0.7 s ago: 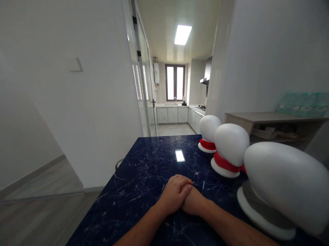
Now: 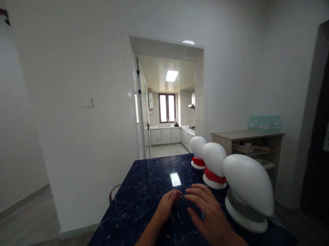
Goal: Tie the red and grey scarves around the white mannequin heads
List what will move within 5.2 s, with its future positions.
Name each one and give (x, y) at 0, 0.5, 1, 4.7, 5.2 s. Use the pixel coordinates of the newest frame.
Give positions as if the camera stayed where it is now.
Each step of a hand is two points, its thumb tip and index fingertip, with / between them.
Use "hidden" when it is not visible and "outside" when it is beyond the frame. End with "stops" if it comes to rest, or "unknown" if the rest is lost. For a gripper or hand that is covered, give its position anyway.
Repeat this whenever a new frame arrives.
white foam mannequin head: (248, 189) (247, 189) (210, 187) (170, 172) (170, 172)
grey scarf: (244, 208) (244, 208) (209, 209) (220, 235) (218, 239)
left hand: (176, 190)/(183, 195) (181, 194)/(183, 198) (157, 183)/(160, 181) outside outside/(173, 222)
right hand: (192, 207)/(185, 198) (237, 172)/(243, 157) (200, 173)/(207, 154) unknown

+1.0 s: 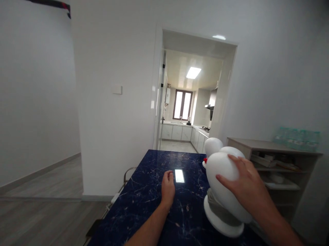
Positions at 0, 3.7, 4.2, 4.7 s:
white foam mannequin head: (226, 190) (186, 166) stops
grey scarf: (223, 211) (229, 240) (231, 242) (202, 233)
left hand: (171, 173)/(173, 172) (180, 240)/(183, 237) (181, 234)/(184, 212) (158, 205)/(159, 198)

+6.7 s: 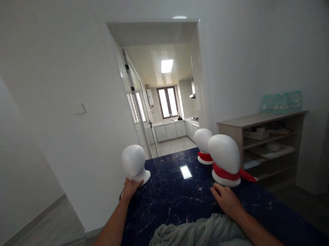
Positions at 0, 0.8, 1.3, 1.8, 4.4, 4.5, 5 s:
white foam mannequin head: (225, 159) (225, 159) (227, 165) (219, 164) (167, 185) stops
coral red scarf: (229, 174) (228, 174) (223, 173) (223, 175) (259, 209) (255, 219) (217, 226)
left hand: (142, 180)/(129, 180) (168, 201)/(169, 211) (163, 198)/(165, 203) (163, 198)/(166, 203) (159, 205)/(162, 188) (163, 206)/(165, 187) (170, 206)/(165, 187)
right hand: (211, 187)/(215, 195) (236, 177)/(239, 174) (225, 175)/(226, 165) (223, 172)/(229, 170) (293, 163)/(289, 156) (260, 173)/(260, 165) (173, 245)/(170, 231)

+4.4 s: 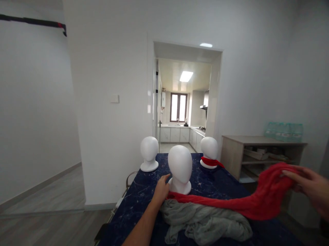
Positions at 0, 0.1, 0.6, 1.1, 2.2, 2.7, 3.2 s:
white foam mannequin head: (180, 168) (180, 168) (180, 168) (179, 168) (142, 167) stops
coral red scarf: (244, 202) (240, 204) (210, 208) (206, 208) stops
left hand: (166, 185)/(170, 175) (169, 186)/(173, 174) (176, 188)/(173, 174) (179, 189)/(173, 171) (146, 180)/(140, 171) (146, 180)/(139, 175) (155, 204)/(149, 200)
right hand: (273, 169)/(272, 166) (249, 171)/(251, 168) (176, 212)/(174, 203) (231, 179)/(230, 183) (227, 183)/(228, 183) stops

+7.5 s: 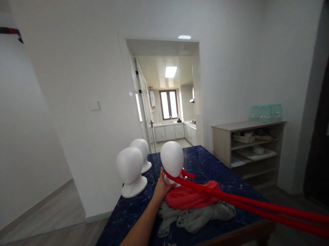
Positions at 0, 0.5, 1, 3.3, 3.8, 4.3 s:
white foam mannequin head: (172, 162) (172, 163) (172, 163) (111, 203) (110, 202) (108, 193)
bright red scarf: hidden (241, 198) (233, 198) (195, 202) stops
left hand: (175, 184)/(163, 168) (162, 184)/(165, 182) (175, 201)/(174, 197) (122, 221)/(111, 202) (113, 232)/(106, 217) unknown

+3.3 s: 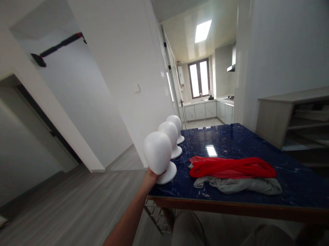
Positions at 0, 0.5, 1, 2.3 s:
white foam mannequin head: (159, 156) (158, 156) (157, 150) (157, 150)
grey scarf: (239, 185) (239, 185) (239, 185) (202, 145)
coral red scarf: (206, 161) (206, 161) (206, 161) (183, 151)
bright red scarf: (234, 169) (234, 169) (234, 169) (189, 137)
left hand: (167, 169)/(159, 157) (162, 174)/(157, 165) unknown

